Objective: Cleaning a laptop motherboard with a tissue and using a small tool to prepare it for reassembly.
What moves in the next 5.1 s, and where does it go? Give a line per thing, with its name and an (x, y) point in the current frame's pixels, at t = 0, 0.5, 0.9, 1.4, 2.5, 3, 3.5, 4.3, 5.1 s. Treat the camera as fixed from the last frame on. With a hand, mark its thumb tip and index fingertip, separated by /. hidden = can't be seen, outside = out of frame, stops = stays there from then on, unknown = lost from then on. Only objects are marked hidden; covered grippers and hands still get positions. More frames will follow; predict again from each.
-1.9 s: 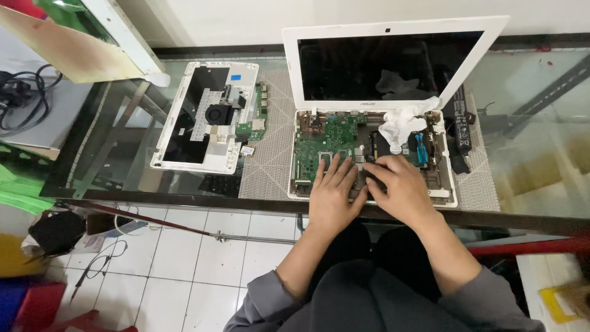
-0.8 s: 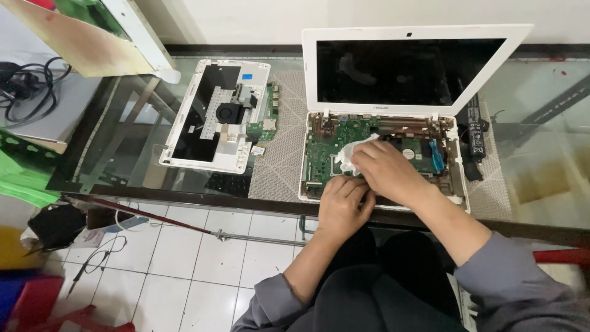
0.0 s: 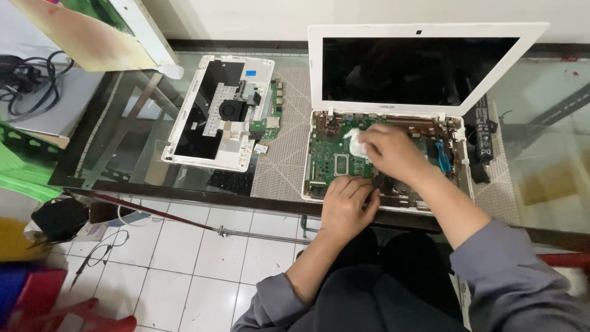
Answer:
crumpled white tissue: (357, 143) (354, 143) (351, 137) (372, 119) (353, 133) (360, 126) (377, 115) (362, 157) (364, 120)
right hand: (367, 147)/(360, 146) (366, 150)/(355, 150) (361, 143)/(349, 144) (383, 119)/(375, 106) (367, 137)/(355, 137) (373, 134)/(362, 132) (388, 125)/(381, 120) (371, 160)/(362, 163) (373, 126)/(366, 126)

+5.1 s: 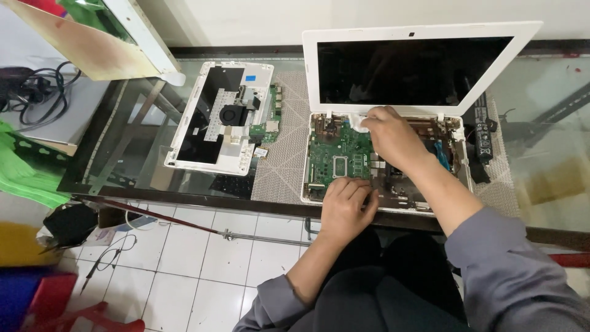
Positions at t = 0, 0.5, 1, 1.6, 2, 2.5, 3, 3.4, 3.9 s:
crumpled white tissue: (358, 124) (355, 122) (395, 112) (410, 121) (417, 121) stops
small blue-handled screwdriver: (442, 155) (442, 155) (442, 155) (442, 155) (440, 153) (438, 150) (444, 148) (422, 111) (383, 128)
right hand: (371, 128)/(364, 128) (368, 128)/(358, 128) (407, 119)/(400, 117) (418, 133)/(409, 122) (424, 148)/(420, 144) (441, 157)/(438, 138) (430, 144)/(426, 134) (401, 119)/(396, 123) (372, 137)/(386, 143)

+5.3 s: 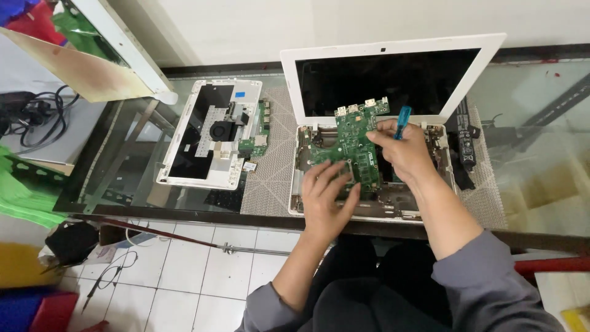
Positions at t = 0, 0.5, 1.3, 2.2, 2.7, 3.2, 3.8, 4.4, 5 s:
small blue-handled screwdriver: (402, 122) (421, 118) (428, 127) (435, 119) (431, 119) (432, 116) (433, 118) (436, 115) (436, 112)
green ASUS laptop motherboard: (355, 150) (374, 153) (369, 135) (368, 141) (365, 143) (365, 141) stops
left hand: (357, 182)/(352, 176) (361, 124)/(358, 111) (340, 121)/(344, 122) (352, 124)/(320, 135) (348, 118)/(325, 134) (347, 117)/(320, 134) (328, 105)/(335, 121) (343, 116)/(336, 121) (345, 115)/(337, 116)
right hand: (368, 133)/(376, 128) (386, 133)/(393, 126) (396, 148)/(403, 135) (401, 134)/(404, 125) (398, 134)/(400, 125) (399, 134)/(402, 123) (401, 130)/(405, 122) (405, 124)/(411, 118) (402, 120)/(407, 114)

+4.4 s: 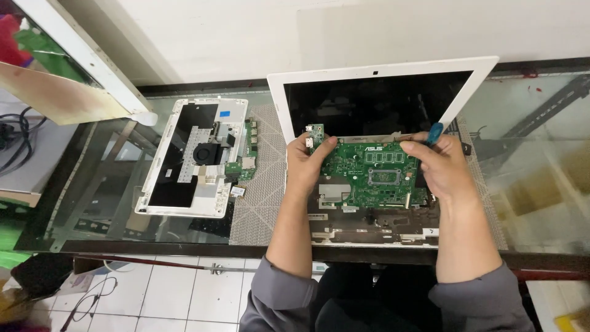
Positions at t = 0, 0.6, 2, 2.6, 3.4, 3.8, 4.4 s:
small blue-handled screwdriver: (433, 136) (433, 133) (346, 243) (345, 241) (347, 236) (387, 164) (412, 162)
green ASUS laptop motherboard: (368, 167) (367, 164) (364, 154) (368, 153) (363, 155) (358, 154) (360, 161)
left hand: (338, 140)/(331, 144) (340, 138)/(331, 139) (335, 128)/(329, 129) (338, 125)/(332, 126) (333, 129)/(329, 130) (338, 130)/(334, 134) (347, 135)/(339, 141)
right hand: (402, 145)/(408, 139) (399, 141)/(404, 135) (352, 252)/(349, 242) (353, 246)/(350, 239) (348, 249)/(350, 237) (374, 172)/(354, 187) (384, 152)/(388, 145)

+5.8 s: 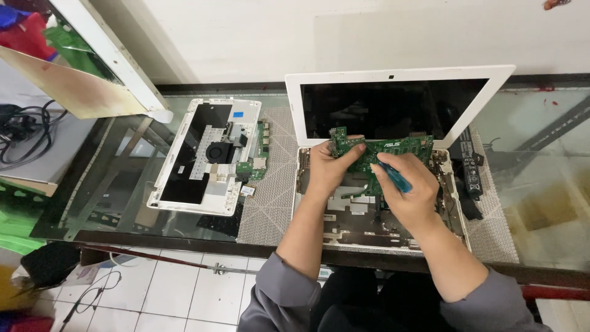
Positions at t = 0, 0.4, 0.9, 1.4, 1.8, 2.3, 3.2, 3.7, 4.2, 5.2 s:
right hand: (374, 164)/(376, 156) (375, 164)/(377, 157) (376, 164)/(377, 158) (377, 163)/(385, 156) (374, 165)/(380, 159) (375, 165)/(387, 161) (379, 166)/(391, 158) (379, 169)/(390, 162) (379, 168)/(380, 162) (378, 170)/(387, 159)

